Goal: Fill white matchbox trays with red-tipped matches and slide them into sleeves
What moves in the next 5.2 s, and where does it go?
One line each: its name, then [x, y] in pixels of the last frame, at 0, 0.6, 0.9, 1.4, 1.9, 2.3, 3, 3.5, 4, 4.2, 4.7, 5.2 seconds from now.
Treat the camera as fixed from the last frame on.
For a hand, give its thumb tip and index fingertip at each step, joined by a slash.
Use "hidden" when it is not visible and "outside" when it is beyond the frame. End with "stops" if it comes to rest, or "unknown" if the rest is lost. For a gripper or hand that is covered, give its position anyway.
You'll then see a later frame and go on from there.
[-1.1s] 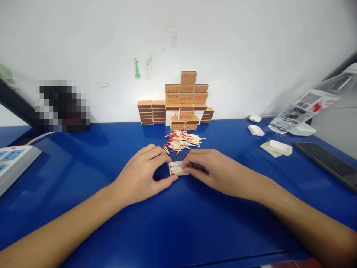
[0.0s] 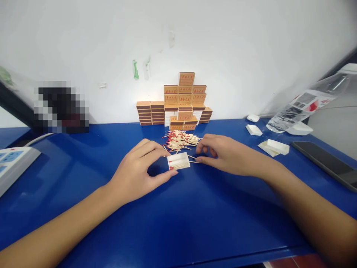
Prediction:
white matchbox tray: [178, 162] [177, 166] [179, 171] [180, 168] [180, 170] [179, 169] [179, 169] [179, 170] stops
small bunch of red-tipped matches: [192, 159] [188, 156] [180, 173] hidden hidden hidden hidden hidden hidden hidden hidden hidden
small bunch of red-tipped matches: hidden hidden hidden hidden [180, 153] [182, 152] [185, 152] [184, 154] [180, 172] stops
left hand: [175, 171]/[172, 159] [174, 174]/[171, 163] [177, 178]/[174, 167] [177, 178]/[175, 165] [177, 178]/[175, 166] [176, 177]/[174, 166] [177, 177]/[174, 166] [177, 176]/[174, 165] [177, 178]/[175, 168] stops
right hand: [197, 158]/[200, 156] [194, 155]/[196, 161] [187, 163]/[186, 167] [181, 150]/[181, 151] [184, 152]/[187, 153] [183, 154]/[185, 154] [187, 152]/[192, 156] [189, 154]/[194, 158] [184, 169]/[183, 171] [178, 175]/[179, 178] [187, 165]/[191, 169] [187, 173]/[191, 177]

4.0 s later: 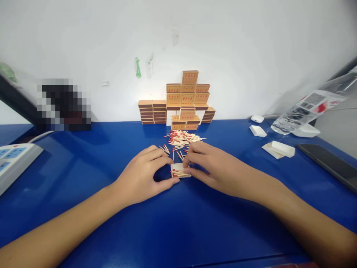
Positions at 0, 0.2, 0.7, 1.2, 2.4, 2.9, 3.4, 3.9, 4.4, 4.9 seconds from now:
white matchbox tray: [180, 170] [180, 172] [182, 172] [180, 172] [183, 180] [184, 179] [184, 181] [181, 173] [181, 174] [180, 171]
small bunch of red-tipped matches: hidden hidden hidden hidden [181, 156] [181, 156] [183, 156] [182, 169] [180, 163] [182, 162]
left hand: [178, 178]/[176, 168] [179, 180]/[176, 170] [179, 180]/[177, 169] [179, 181]/[176, 169] [181, 189]/[177, 177] [181, 189]/[178, 177] [181, 190]/[177, 179] [179, 181]/[173, 172] [178, 182]/[174, 172] [178, 178]/[173, 169]
right hand: [185, 169]/[184, 172] [179, 176]/[180, 178] [188, 166]/[193, 170] [188, 174]/[192, 177] [187, 164]/[195, 168] [187, 157]/[191, 161] [187, 156]/[192, 160] [186, 167]/[193, 170] [186, 164]/[183, 162] [184, 158]/[185, 158]

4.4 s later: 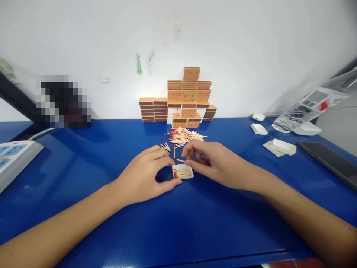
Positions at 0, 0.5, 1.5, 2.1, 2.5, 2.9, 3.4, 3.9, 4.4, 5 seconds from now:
white matchbox tray: [182, 171] [182, 168] [183, 168] [186, 178] [184, 172] [183, 171] stops
small bunch of red-tipped matches: hidden hidden [192, 148] [191, 148] [193, 147] [191, 148] [192, 149] [184, 166] stops
left hand: [180, 179]/[176, 169] [179, 175]/[174, 166] [181, 177]/[176, 166] [184, 185]/[182, 175] [182, 181]/[179, 170] [181, 179]/[178, 169] [180, 178]/[176, 167] stops
right hand: [188, 161]/[185, 160] [185, 155]/[187, 155] [199, 154]/[203, 158] [194, 150]/[191, 150] [196, 148]/[197, 147] [196, 149]/[197, 150] [198, 147]/[203, 152] [193, 165]/[192, 169] [190, 167]/[192, 169] [189, 167]/[191, 171]

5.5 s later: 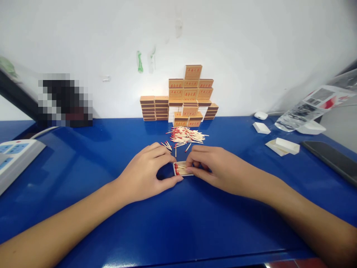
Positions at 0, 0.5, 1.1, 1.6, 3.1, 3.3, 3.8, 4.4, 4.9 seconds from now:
white matchbox tray: [182, 169] [186, 172] [183, 167] [189, 182] [183, 167] [182, 166] [183, 168] [183, 168] [185, 170]
red-tipped match: [188, 147] [188, 147] [184, 156] hidden hidden hidden hidden hidden hidden
small bunch of red-tipped matches: hidden hidden hidden [180, 151] [187, 154] [190, 153] [182, 164] [184, 165] [184, 168]
left hand: [182, 177]/[177, 166] [183, 181]/[180, 169] [180, 175]/[176, 165] [185, 192]/[181, 179] [180, 175]/[174, 167] [180, 175]/[174, 167] [181, 176]/[176, 166] [181, 175]/[175, 166] [183, 178]/[177, 169]
right hand: [188, 168]/[193, 171] [191, 160]/[190, 163] [191, 156]/[194, 161] [183, 157]/[181, 159] [190, 153]/[195, 156] [194, 152]/[200, 156] [189, 161]/[192, 163] [191, 163]/[196, 166] [190, 165]/[193, 168]

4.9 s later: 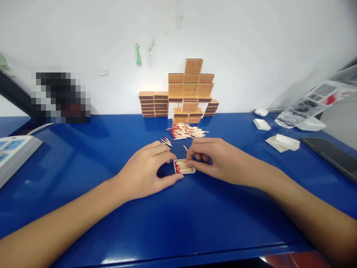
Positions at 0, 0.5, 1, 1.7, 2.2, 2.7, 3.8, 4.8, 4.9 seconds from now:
white matchbox tray: [184, 167] [185, 166] [183, 166] [183, 167] [182, 164] [185, 169] [186, 176] [183, 168] [183, 168]
red-tipped match: [185, 148] [185, 148] [189, 154] [199, 151] [182, 163] hidden hidden hidden hidden
small bunch of red-tipped matches: [166, 142] [166, 142] [166, 142] [166, 142] [166, 142] [166, 142] [177, 147] [182, 167] [182, 167]
left hand: [182, 175]/[176, 166] [182, 175]/[177, 165] [181, 174]/[177, 163] [182, 176]/[177, 165] [180, 172]/[174, 163] [182, 177]/[177, 167] [183, 187]/[178, 174] [182, 176]/[176, 166] [182, 176]/[176, 167]
right hand: [189, 161]/[192, 164] [192, 152]/[189, 156] [195, 147]/[195, 152] [201, 147]/[205, 151] [191, 159]/[191, 166] [189, 160]/[188, 164] [176, 147]/[187, 155] [186, 166]/[191, 171] [185, 167]/[191, 172]

